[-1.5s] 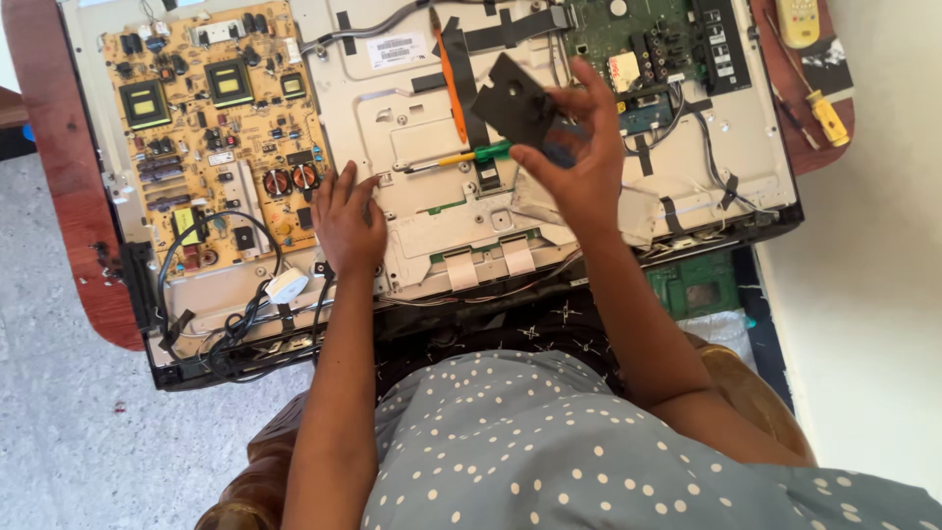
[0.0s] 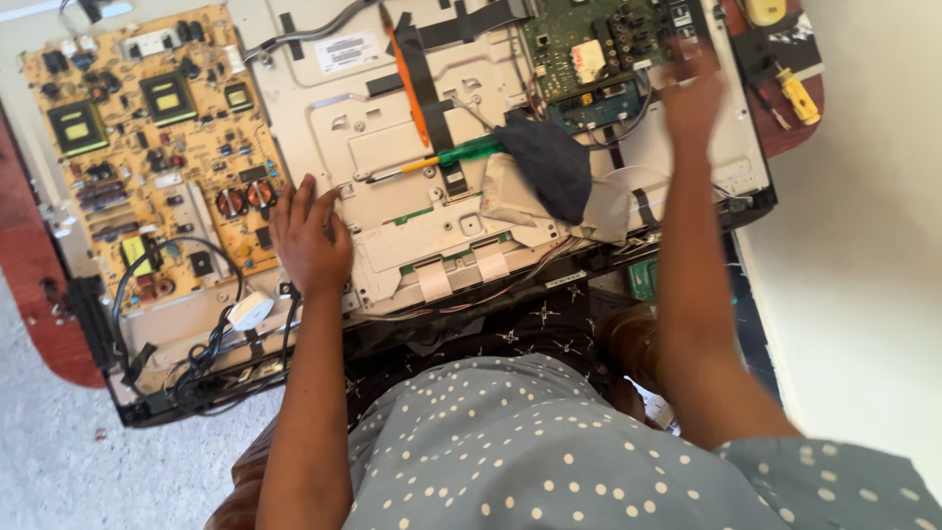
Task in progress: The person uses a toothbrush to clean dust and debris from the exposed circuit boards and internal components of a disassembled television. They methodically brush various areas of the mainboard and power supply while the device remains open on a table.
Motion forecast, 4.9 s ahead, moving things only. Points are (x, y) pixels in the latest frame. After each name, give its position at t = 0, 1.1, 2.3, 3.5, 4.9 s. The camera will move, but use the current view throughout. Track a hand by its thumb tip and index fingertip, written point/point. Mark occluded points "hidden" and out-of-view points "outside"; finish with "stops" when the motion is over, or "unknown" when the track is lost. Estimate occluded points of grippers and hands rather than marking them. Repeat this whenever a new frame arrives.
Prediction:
green-handled screwdriver: (437, 159) (366, 172) (363, 175) (383, 138) (383, 138)
orange toothbrush: (408, 85) (408, 85) (408, 85) (429, 57) (606, 94)
left hand: (333, 216)/(337, 195) (334, 208)/(334, 187) (294, 210)/(246, 185) (297, 207)/(234, 188) (339, 161)/(316, 127)
right hand: (662, 75)/(670, 43) (374, 189)/(361, 173) (387, 190)/(358, 173) (448, 88)/(449, 54) (608, 120)/(610, 97)

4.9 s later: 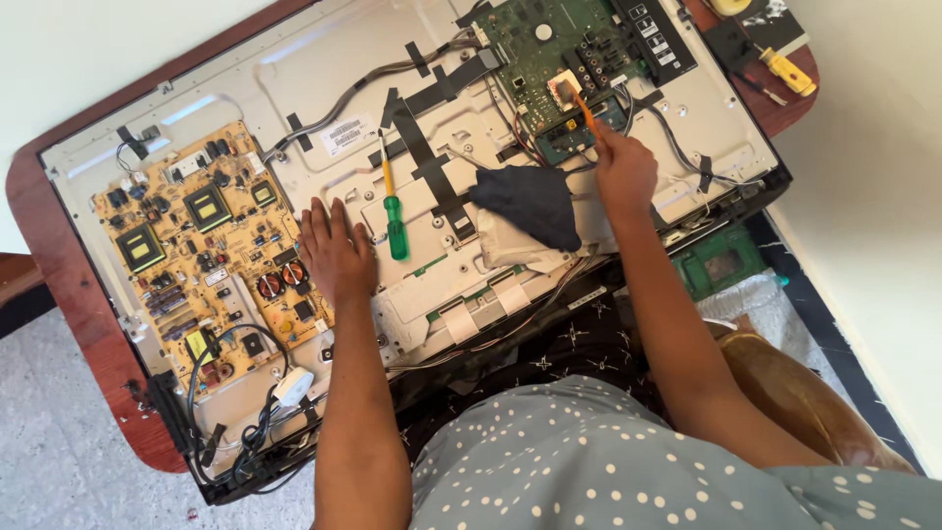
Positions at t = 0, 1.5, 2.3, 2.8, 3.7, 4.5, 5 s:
orange toothbrush: (587, 118) (603, 97) (600, 91) (628, 101) (624, 103) (647, 90) (620, 75)
right hand: (596, 140)/(594, 119) (619, 118)/(613, 101) (614, 107)/(606, 94) (647, 120)/(639, 107) (644, 123)/(638, 102) (657, 114)/(650, 97) (637, 101)/(628, 85)

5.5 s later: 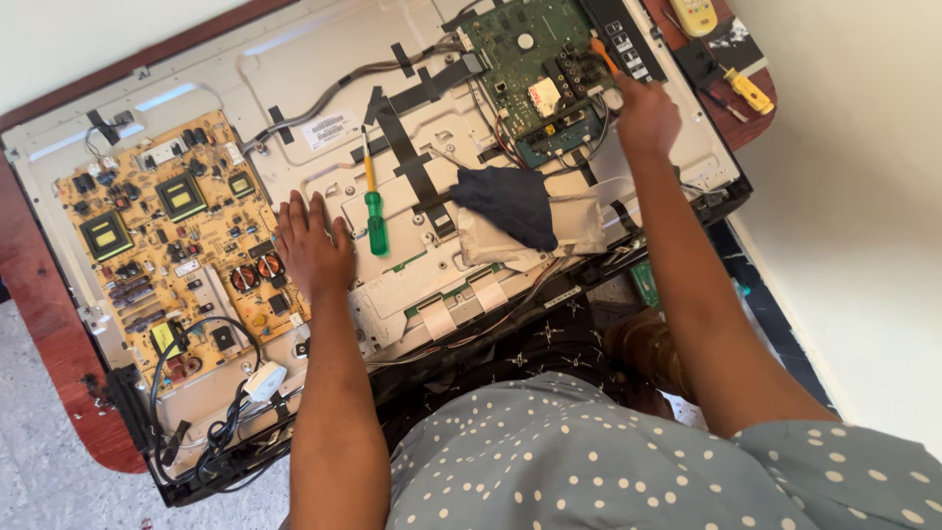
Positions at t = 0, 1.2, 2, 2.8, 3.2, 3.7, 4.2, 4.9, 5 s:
orange toothbrush: (612, 68) (603, 54) (638, 108) (641, 114) (606, 54) (608, 44) (560, 35) (517, 53) (514, 45)
right hand: (629, 93)/(618, 77) (614, 76)/(612, 59) (650, 140)/(643, 120) (658, 142)/(649, 120) (620, 77)/(613, 56) (621, 65)/(612, 42) (576, 44)/(570, 28) (535, 72)/(522, 49) (527, 56)/(519, 51)

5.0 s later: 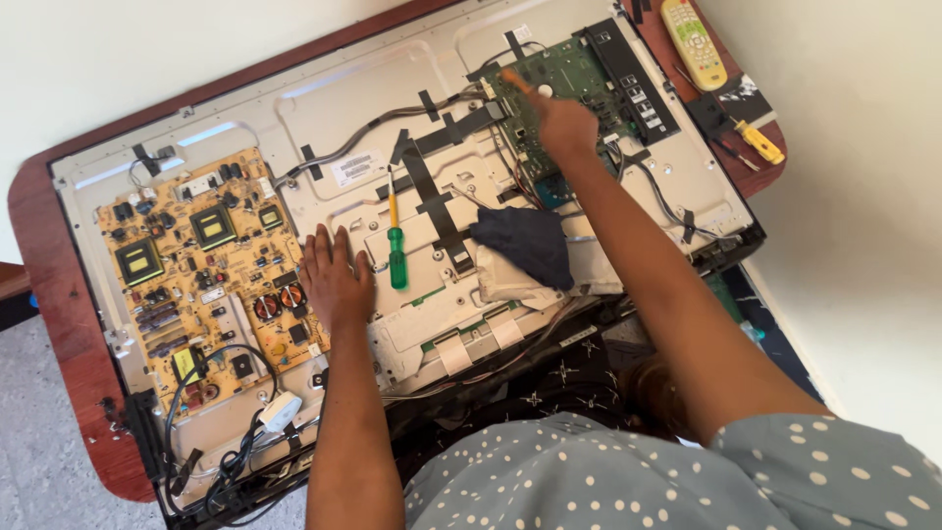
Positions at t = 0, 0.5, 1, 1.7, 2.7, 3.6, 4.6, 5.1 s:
orange toothbrush: (530, 94) (522, 101) (529, 112) (572, 101) (556, 163) (554, 181) (544, 167) (526, 147)
right hand: (542, 104)/(534, 99) (553, 115)/(539, 103) (555, 128)/(547, 110) (570, 133)/(567, 122) (565, 179)/(556, 163) (570, 196)/(562, 180) (562, 185)/(550, 168) (550, 173)/(540, 154)

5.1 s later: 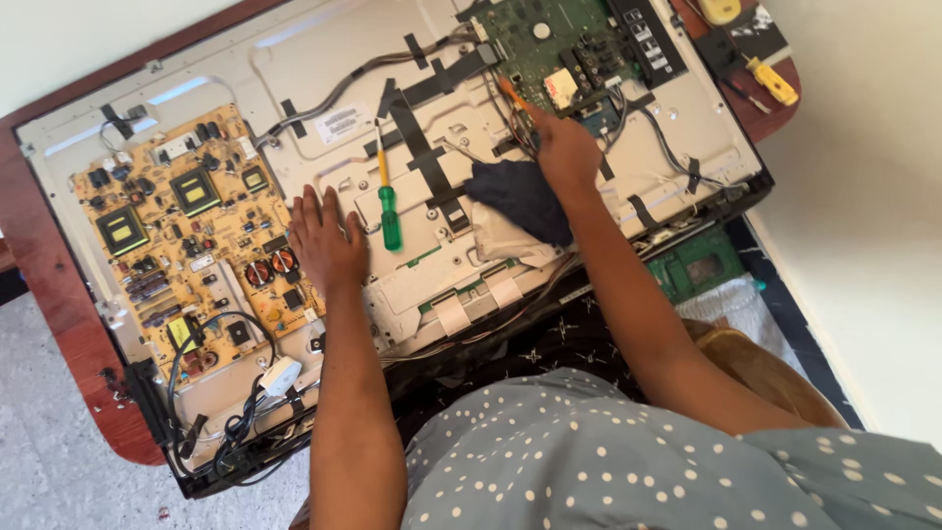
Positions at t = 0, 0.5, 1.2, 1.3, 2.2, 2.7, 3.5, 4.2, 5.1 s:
orange toothbrush: (523, 105) (535, 104) (592, 137) (578, 166) (614, 134) (622, 139) (619, 140) (647, 117) (629, 134)
right hand: (548, 132)/(537, 112) (550, 129)/(545, 104) (609, 165)/(608, 144) (607, 185)/(601, 163) (629, 159)/(626, 135) (634, 168)/(633, 143) (634, 166)/(632, 144) (655, 147)/(654, 127) (640, 158)/(640, 135)

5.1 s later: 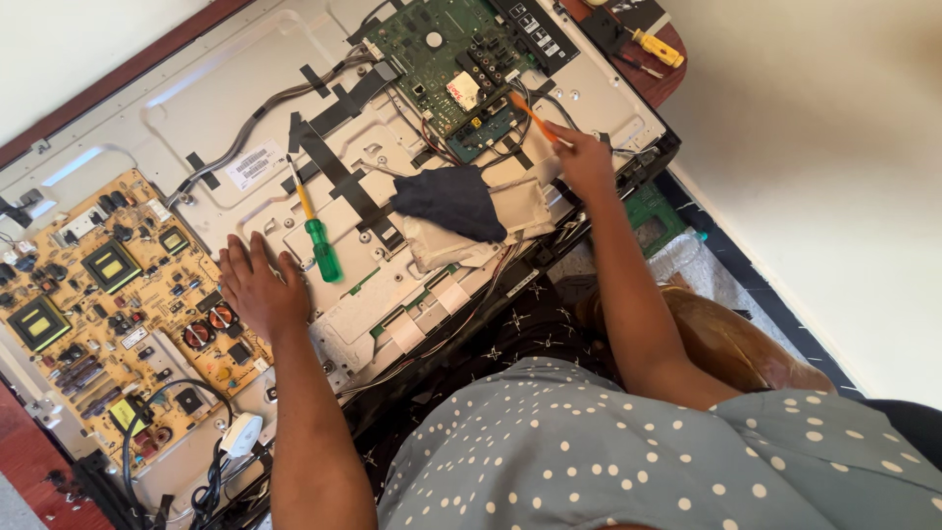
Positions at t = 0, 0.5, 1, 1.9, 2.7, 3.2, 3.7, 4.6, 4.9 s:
orange toothbrush: (539, 124) (527, 114) (495, 135) (506, 138) (545, 142) (621, 110) (617, 81) (594, 154) (619, 152)
right hand: (555, 144)/(550, 122) (543, 143)/(536, 121) (516, 158)/(507, 137) (526, 167)/(518, 136) (565, 164)/(556, 139) (632, 141)/(635, 116) (617, 109)/(618, 87) (628, 164)/(621, 146) (646, 166)/(638, 150)

